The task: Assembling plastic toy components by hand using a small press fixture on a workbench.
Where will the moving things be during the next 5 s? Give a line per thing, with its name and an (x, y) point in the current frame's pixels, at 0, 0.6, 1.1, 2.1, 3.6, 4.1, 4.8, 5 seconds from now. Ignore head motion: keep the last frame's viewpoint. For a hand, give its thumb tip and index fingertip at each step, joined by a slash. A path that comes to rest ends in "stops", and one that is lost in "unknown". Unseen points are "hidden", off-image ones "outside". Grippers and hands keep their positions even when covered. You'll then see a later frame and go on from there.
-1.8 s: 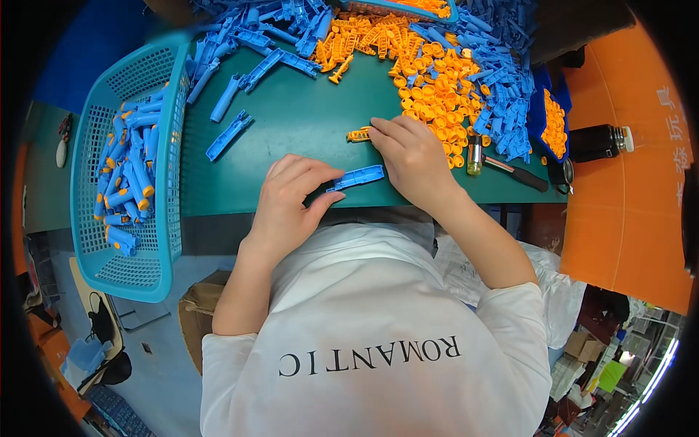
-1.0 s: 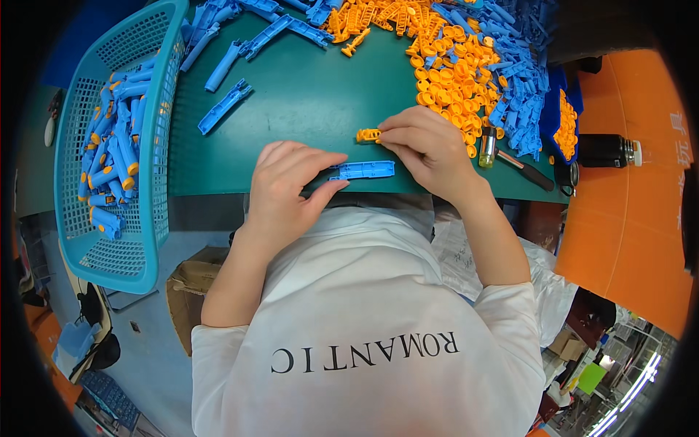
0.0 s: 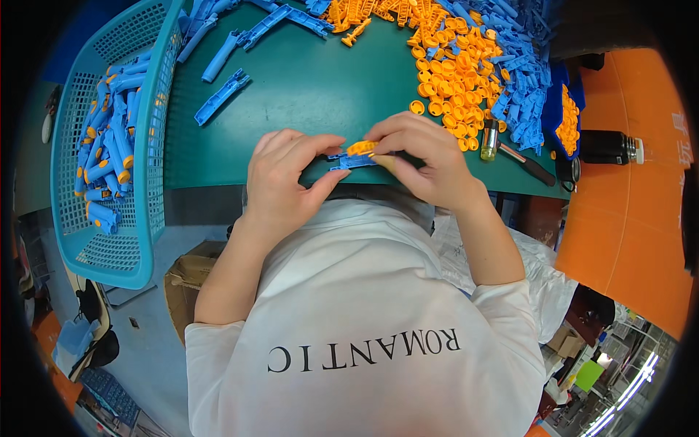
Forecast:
blue plastic half-shell, first base: (358, 161) (355, 160) (364, 157) (373, 144) (364, 152) (371, 149) (368, 145) (368, 144)
orange ladder-shaped insert, first: (363, 147) (352, 160) (364, 159) (367, 145) (366, 154) (365, 151) stops
blue plastic half-shell, first cover: hidden hidden hidden (508, 104) (365, 143) (373, 141) stops
left hand: (340, 172)/(340, 144) (339, 172)/(342, 137) (341, 169)/(338, 168) (346, 153)/(349, 135) (343, 157)/(349, 112) (345, 157)/(364, 137) (334, 153)/(359, 136) (336, 151)/(357, 134)
right hand: (377, 161)/(377, 152) (371, 171)/(365, 161) (388, 181)/(383, 153) (496, 103)/(491, 87) (395, 154)/(392, 144) (395, 148)/(392, 141) (390, 145)/(387, 139) (389, 146)/(384, 137)

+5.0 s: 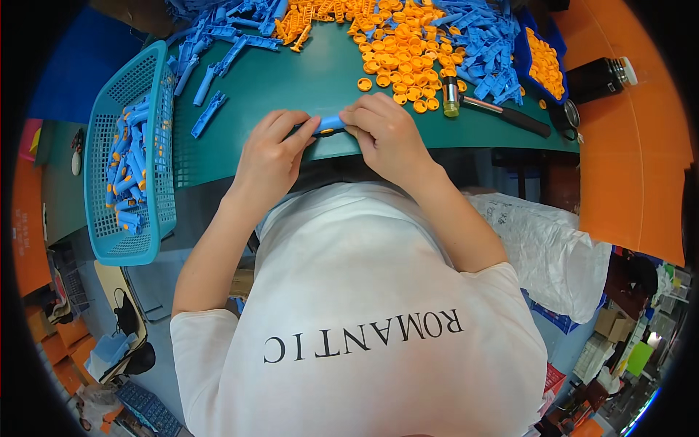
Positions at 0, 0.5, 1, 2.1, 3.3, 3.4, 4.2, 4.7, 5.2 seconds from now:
blue plastic half-shell, first base: (332, 129) (332, 118) (330, 112) (339, 121) (289, 133) (291, 135) (292, 144) stops
orange ladder-shaped insert, first: (327, 132) (326, 124) (326, 117) hidden hidden hidden hidden hidden hidden
blue plastic half-shell, first cover: (332, 122) (332, 112) (329, 107) (338, 116) (289, 128) (291, 130) (291, 139) stops
small mallet with yellow-green tip: (487, 107) (485, 105) (395, 93) (368, 130) (368, 130) (368, 130) (368, 130) hidden hidden
round orange end cap: hidden hidden hidden hidden (371, 90) (371, 91) (352, 106) (287, 139) (287, 139)
left hand: (306, 141)/(318, 122) (310, 126)/(315, 116) (308, 128)/(314, 110) (298, 140)/(292, 131) (301, 139)/(295, 110) (301, 141)/(297, 112) (305, 150)/(294, 129) stops
right hand: (353, 128)/(345, 119) (494, 113)/(489, 100) (416, 116)/(383, 85) (380, 130)/(372, 116) (372, 98)/(370, 82) (373, 95)/(371, 82) (364, 108)/(352, 97) (300, 148)/(284, 132) (306, 144)/(283, 131)

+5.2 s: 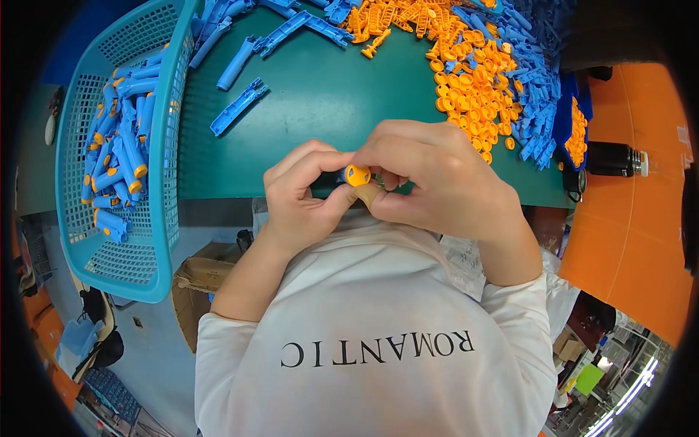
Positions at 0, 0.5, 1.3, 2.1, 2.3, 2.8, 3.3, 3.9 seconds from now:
small mallet with yellow-green tip: hidden hidden (409, 187) (516, 180) (506, 171) (519, 178) stops
blue plastic half-shell: (239, 107) (239, 107) (239, 107) (239, 107) (275, 99) (366, 90) (354, 127) (354, 127)
bunch of blue plastic half-shells: (269, 21) (269, 21) (269, 21) (269, 21) (269, 21) (269, 21) outside (318, 18)
left hand: (357, 183)/(353, 156) (359, 175)/(339, 160) (361, 170)/(321, 130) (240, 52)/outside (283, 97)/(255, 52) (368, 82)/(342, 29) outside outside
right hand: (377, 185)/(358, 166) (369, 178)/(353, 161) (442, 203)/(420, 164) (512, 183)/(518, 176) (501, 173)/(509, 166) (510, 166)/(514, 164) (398, 173)/(399, 172) (390, 170)/(396, 172)

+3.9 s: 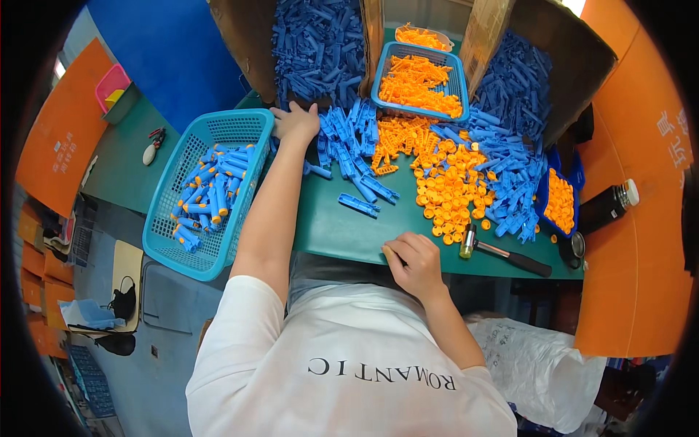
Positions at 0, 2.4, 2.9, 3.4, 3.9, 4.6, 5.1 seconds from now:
large teal basket of assembled toy parts: (209, 193) (215, 184) (227, 173) stops
open cardboard box of assembled toy parts: (221, 338) (221, 338) (221, 338) (221, 338) (221, 338) (238, 360) (243, 323)
bunch of blue plastic half-shells: (348, 138) (348, 138) (356, 144) (354, 153) (348, 159) stops
left hand: (314, 105)/(290, 101) (256, 178)/(252, 162) (340, 141)/(329, 120) (328, 180)/(327, 164) (252, 307)/(245, 297) (264, 330)/(264, 333) (270, 276)/(271, 278)

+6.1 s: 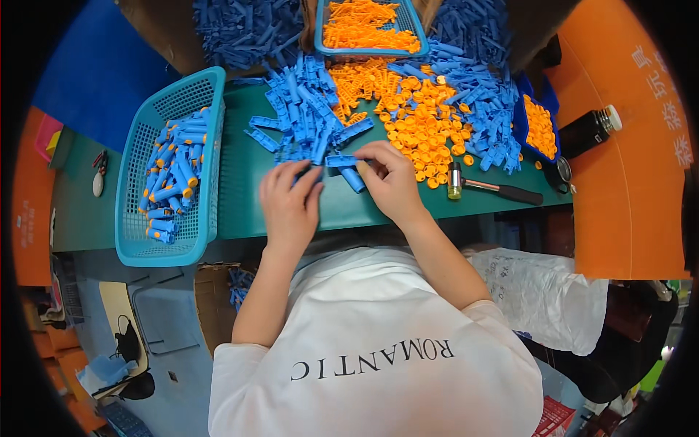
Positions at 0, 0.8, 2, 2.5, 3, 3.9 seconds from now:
blue plastic half-shell: (352, 178) (379, 193) (369, 189) (360, 184) stops
blue plastic half-shell: (341, 161) (356, 189) (357, 180) (350, 172) stops
blue plastic half-shell, second base: (354, 131) (354, 131) (354, 131) (354, 131) (373, 108) (357, 211)
orange ladder-shaped insert, second: hidden hidden (354, 141) (368, 139) (397, 182) (364, 214)
left hand: (318, 187)/(317, 171) (339, 196)/(354, 181) (361, 207)/(370, 183) (366, 192)/(364, 168) (351, 120)/(358, 113) (350, 227)/(351, 196)
right hand: (354, 169)/(352, 158) (395, 195)/(380, 190) (374, 147)/(364, 141) (374, 144)/(375, 136) (405, 195)/(405, 188) (381, 224)/(374, 214)

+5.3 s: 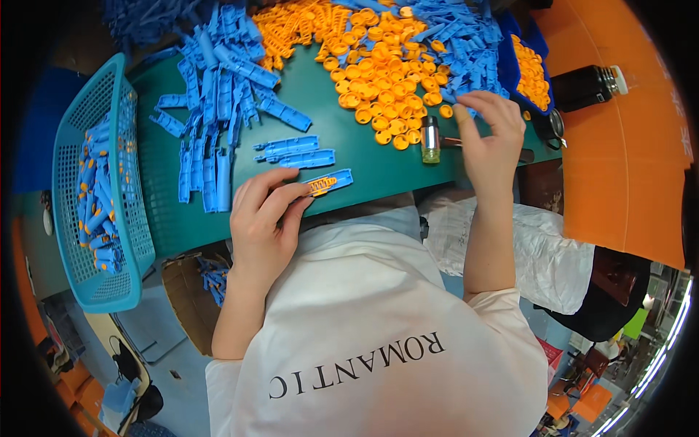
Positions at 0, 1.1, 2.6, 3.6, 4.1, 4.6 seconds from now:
blue plastic half-shell, second base: (329, 182) (325, 192) stops
orange ladder-shaped insert, second: (321, 186) (318, 194) (322, 199) stops
blue plastic half-shell, second cover: hidden (420, 151) (320, 190) stops
left hand: (305, 199)/(304, 189) (303, 209)/(299, 179) (304, 208)/(295, 172) (303, 205)/(291, 164) (302, 206)/(291, 164) (303, 211)/(311, 184)
right hand: (460, 109)/(463, 100) (456, 165)/(454, 135) (352, 193)/(339, 178) (354, 194)/(343, 180) (354, 192)/(339, 180) (353, 191)/(336, 181)

